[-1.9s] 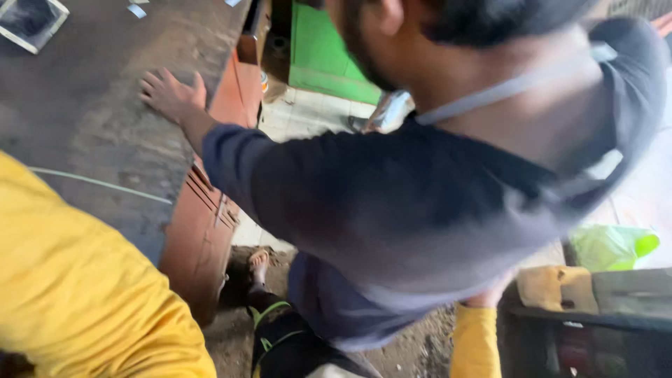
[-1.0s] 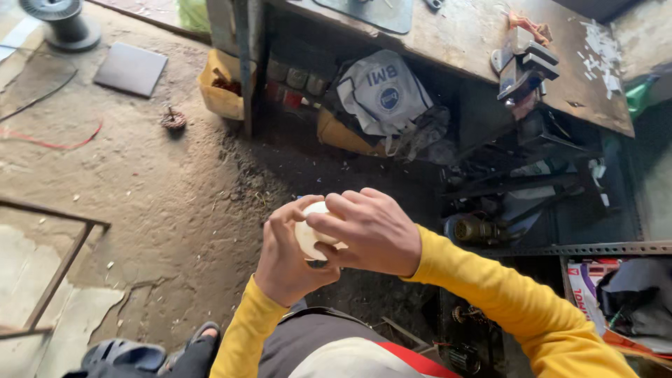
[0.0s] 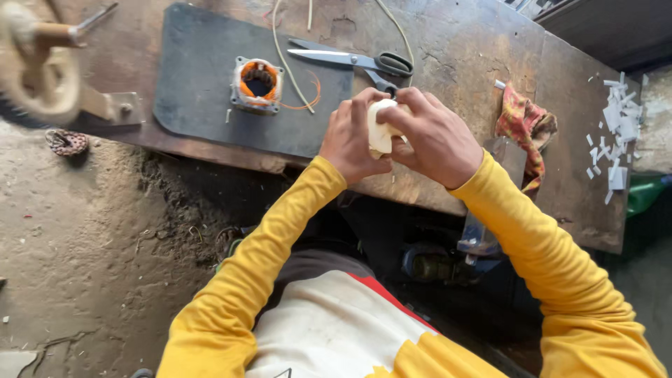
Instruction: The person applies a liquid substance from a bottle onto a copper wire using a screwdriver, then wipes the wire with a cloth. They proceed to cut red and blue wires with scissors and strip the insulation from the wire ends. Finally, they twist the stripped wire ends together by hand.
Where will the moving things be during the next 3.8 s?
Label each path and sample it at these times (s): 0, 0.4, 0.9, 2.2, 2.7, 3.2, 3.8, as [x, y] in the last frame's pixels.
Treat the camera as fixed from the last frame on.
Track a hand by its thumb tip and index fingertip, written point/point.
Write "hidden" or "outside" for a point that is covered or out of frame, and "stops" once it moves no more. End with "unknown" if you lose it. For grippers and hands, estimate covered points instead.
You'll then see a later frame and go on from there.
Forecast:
white plastic bottle with orange label: [380, 128] [394, 112] [395, 113] [348, 139] [359, 116] outside outside
green-handled screwdriver: [67, 43] [67, 43] [67, 43] hidden outside outside outside
left hand: [388, 160]/[376, 95] [402, 144]/[390, 81] [403, 142]/[390, 79] [367, 164]/[330, 105] [371, 147]/[381, 93] outside outside
right hand: [390, 141]/[382, 117] [404, 136]/[405, 91] [413, 128]/[407, 89] [86, 55]/[49, 33] outside outside outside

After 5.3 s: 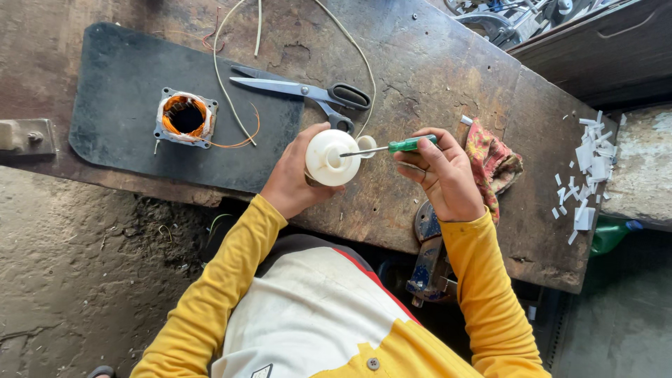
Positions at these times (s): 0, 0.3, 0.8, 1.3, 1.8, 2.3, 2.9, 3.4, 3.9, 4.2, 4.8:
green-handled screwdriver: [393, 147] [396, 141] [401, 141] [420, 140] [414, 146] [344, 167] [266, 168] [227, 151] [222, 141] [222, 150] [199, 141]
dark rectangular mat: [185, 110] [185, 110] [185, 110] [185, 110] [183, 103] [159, 87] stops
motor stator with copper windings: [186, 118] [186, 118] [186, 118] [186, 118] [187, 110] [180, 75] [182, 77] [178, 76] [180, 78] [179, 77] [164, 72]
left hand: [342, 191]/[324, 125] [321, 187]/[293, 134] [144, 173]/[96, 170] [128, 132]/[77, 110] [85, 98]/[70, 92] [112, 81]/[102, 71] [185, 151]/[187, 149] [158, 149]/[167, 151] [164, 152]/[169, 157] [155, 150]/[159, 154] [145, 143]/[133, 138]
right hand: [428, 142]/[420, 135] [431, 137]/[422, 132] [433, 135]/[424, 132] [452, 140]/[435, 135] [440, 158]/[432, 147] [369, 178]/[364, 162] [271, 180]/[278, 158] [229, 161]/[232, 144] [224, 152]/[226, 135] [224, 162]/[226, 143] [210, 153]/[202, 132]

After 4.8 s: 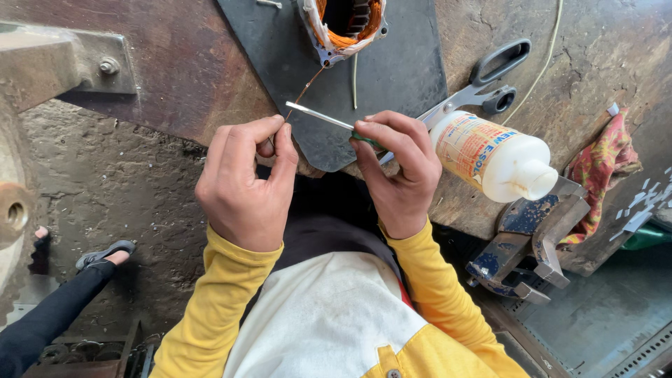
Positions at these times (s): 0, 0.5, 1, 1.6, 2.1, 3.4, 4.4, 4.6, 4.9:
green-handled screwdriver: [351, 128] [357, 129] [353, 116] [338, 147] [342, 136] [360, 131] [340, 139] [365, 107] [365, 111]
motor stator with copper windings: [342, 19] [343, 20] [344, 24] [344, 30] [342, 30] [345, 36] [344, 35] stops
left hand: [287, 126]/[277, 121] [283, 125]/[278, 123] [279, 129]/[277, 128] [272, 135]/[272, 135] [273, 136]/[271, 137] stops
right hand: [357, 142]/[365, 122] [361, 142]/[372, 126] [365, 131]/[360, 108] [348, 157]/[345, 134] [343, 151]/[352, 130] [354, 143]/[369, 130] [347, 147]/[358, 137] [363, 124]/[375, 111] [366, 123]/[380, 115]

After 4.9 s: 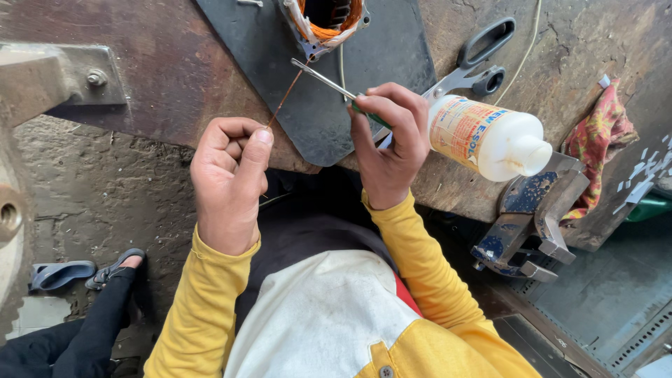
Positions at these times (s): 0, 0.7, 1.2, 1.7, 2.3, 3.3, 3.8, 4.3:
green-handled screwdriver: [352, 98] [337, 107] [342, 135] [343, 127] [333, 125] [665, 275] [633, 193] [598, 203]
motor stator with copper windings: [324, 17] [323, 15] [322, 17] [324, 18] [325, 17] [347, 4] stops
red and yellow patterned cloth: [600, 139] [600, 139] [600, 139] [600, 139] [600, 139] [600, 139] [617, 153] [614, 136]
left hand: [265, 134]/[261, 134] [261, 131]/[257, 131] [259, 131]/[255, 132] [260, 128]/[256, 128] [262, 129]/[258, 128] [498, 242]/[508, 227] [634, 134]/[627, 129] [655, 78]/[647, 77]
right hand: [354, 110]/[366, 100] [348, 123]/[342, 102] [339, 150]/[350, 127] [336, 139]/[349, 127] [336, 132]/[345, 120] [652, 280]/[660, 271] [621, 203]/[625, 193] [590, 207]/[596, 202]

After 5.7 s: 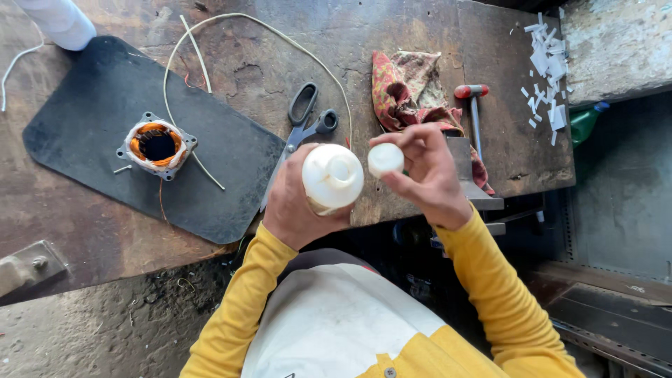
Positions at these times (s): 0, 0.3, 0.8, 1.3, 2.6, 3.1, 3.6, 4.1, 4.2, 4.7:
white plastic bottle with orange label: [332, 181] [362, 237] [385, 296] [371, 224] [236, 155] outside hidden hidden hidden hidden
small white bottle cap: [385, 161] [396, 221] [435, 279] [405, 214] [254, 143] hidden hidden hidden hidden hidden
black-handled scissors: [293, 144] [293, 144] [293, 144] [293, 144] [293, 144] [293, 144] [296, 156] stops
long cream insulation sleeve: [231, 15] [231, 15] [231, 15] [231, 15] [231, 15] [231, 15] [231, 15] [224, 25] [250, 10] [345, 158]
left hand: [351, 203]/[317, 145] [365, 288]/[377, 196] [366, 353]/[411, 268] [388, 262]/[355, 192] [281, 181]/[172, 127] outside outside [148, 260]/[127, 251] [165, 290]/[152, 281] [345, 264]/[352, 245]
right hand: [380, 176]/[395, 143] [419, 252]/[415, 213] [476, 354]/[463, 301] [417, 252]/[416, 204] [306, 214]/[268, 170] [164, 39]/[198, 34] [300, 127]/[282, 112] [197, 85]/[183, 86] [231, 79]/[219, 82] [399, 140]/[373, 143]

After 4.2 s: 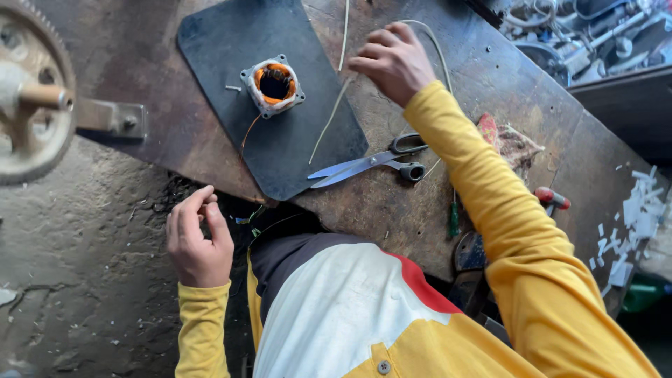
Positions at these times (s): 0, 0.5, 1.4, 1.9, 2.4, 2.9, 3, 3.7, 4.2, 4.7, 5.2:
long cream insulation sleeve: [404, 22] outside [526, 11] [562, 119] [384, 241] outside outside outside outside stops
short cream insulation sleeve: [344, 34] [344, 34] [344, 34] [377, 32] [448, 257] outside outside outside outside stops
left hand: [211, 202]/[206, 188] [380, 275]/[390, 263] [447, 172]/[439, 162] [358, 55]/[351, 47] [431, 309]/[423, 300] outside outside outside outside outside outside
right hand: [363, 65]/[352, 62] [493, 197]/[470, 185] [490, 147]/[472, 149] [575, 236]/[558, 225] [437, 264]/[419, 254] outside outside outside outside outside outside

